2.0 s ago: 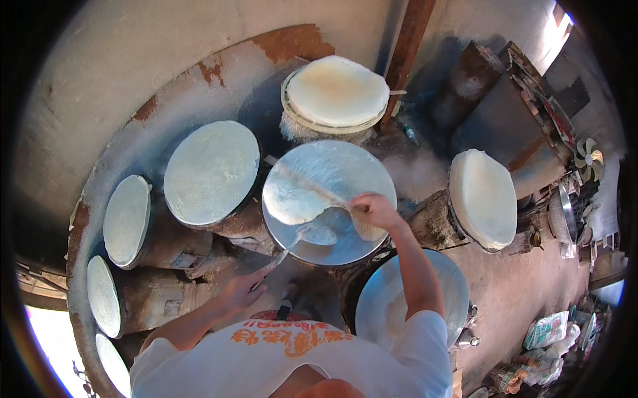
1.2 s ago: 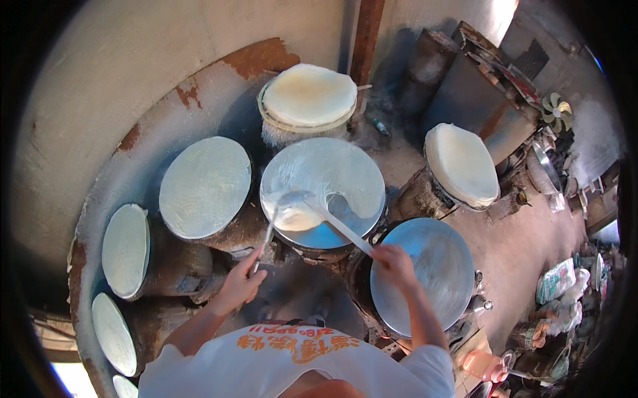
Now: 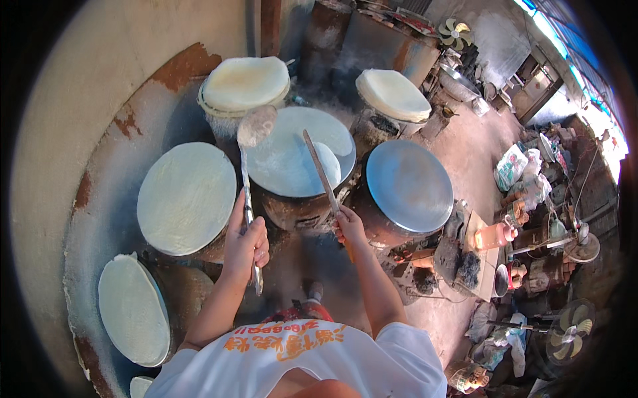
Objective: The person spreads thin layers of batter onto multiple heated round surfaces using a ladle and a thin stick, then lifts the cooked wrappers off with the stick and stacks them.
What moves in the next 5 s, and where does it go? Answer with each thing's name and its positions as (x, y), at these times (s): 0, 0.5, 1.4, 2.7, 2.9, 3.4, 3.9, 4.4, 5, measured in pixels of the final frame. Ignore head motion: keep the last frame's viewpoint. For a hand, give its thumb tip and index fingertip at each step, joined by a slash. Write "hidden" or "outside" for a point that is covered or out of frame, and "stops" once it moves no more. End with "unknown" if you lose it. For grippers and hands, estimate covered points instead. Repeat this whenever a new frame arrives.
metal ladle: (245, 179) (303, 156) (303, 131) (287, 166) (305, 173) (459, 189) (442, 195) (422, 165) (400, 157)
long flat spreading stick: (325, 184) (339, 176) (339, 154) (322, 197) (323, 198) (456, 222) (449, 209) (440, 192) (430, 181)
left hand: (262, 221)/(245, 193) (318, 187)/(299, 165) (305, 139)/(305, 136) (281, 175)/(286, 189) (306, 189)/(316, 193) (452, 193)/(451, 204) (445, 210)/(439, 193) (407, 185)/(416, 170) (389, 185)/(394, 166)
right hand: (337, 212)/(336, 206) (366, 208)/(361, 201) (370, 180)/(366, 174) (345, 203)/(339, 195) (349, 218)/(347, 212) (452, 241)/(455, 232) (435, 246)/(444, 234) (429, 229)/(436, 217) (425, 219)/(426, 208)

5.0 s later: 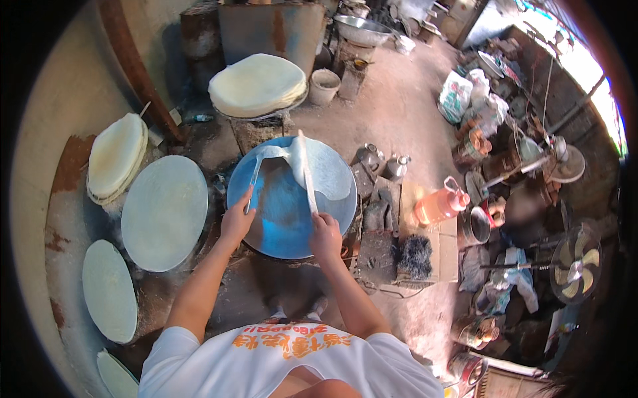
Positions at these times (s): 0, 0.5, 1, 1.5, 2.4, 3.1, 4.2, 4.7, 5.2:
metal ladle: (256, 171) (235, 201) (235, 224) (283, 254) (240, 256) (196, 264) (236, 283) (291, 244) (308, 225)
long flat spreading stick: (308, 179) (283, 172) (285, 187) (285, 187) (302, 211) (241, 227) (337, 222) (347, 208) (327, 195)
left hand: (255, 210)/(252, 186) (245, 239)/(237, 216) (262, 265)/(240, 244) (295, 296)/(283, 274) (268, 291)/(247, 275) (215, 309)/(204, 281) (263, 322)/(237, 285) (317, 278)/(290, 248) (331, 262)/(304, 234)
right hand: (318, 229)/(314, 215) (317, 206)/(309, 198) (329, 205)/(321, 199) (328, 192)/(321, 188) (342, 204)/(328, 199) (255, 257)/(255, 249) (351, 249)/(347, 239) (371, 236)/(364, 230) (358, 218)/(352, 205)

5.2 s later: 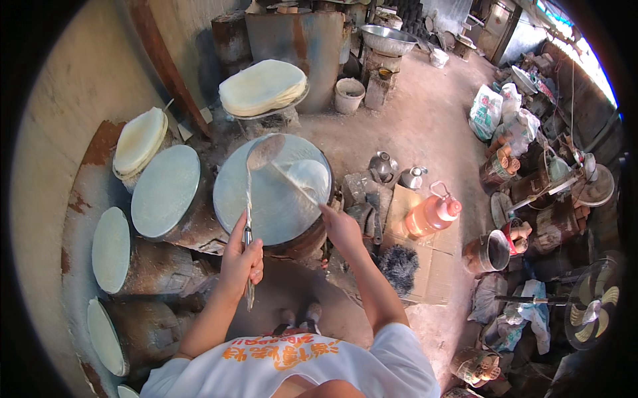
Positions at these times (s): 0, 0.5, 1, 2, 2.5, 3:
metal ladle: (248, 204) (251, 194) (258, 213) outside outside outside
long flat spreading stick: (301, 190) (322, 200) (310, 219) (223, 376) outside (129, 377)
left hand: (261, 242)/(248, 213) (255, 200)/(256, 194) (266, 215)/(264, 212) outside outside outside
right hand: (331, 217)/(327, 204) (351, 233)/(347, 219) (319, 266)/(319, 257) (257, 350)/(246, 350) (191, 383)/(181, 382) (128, 357)/(121, 356)

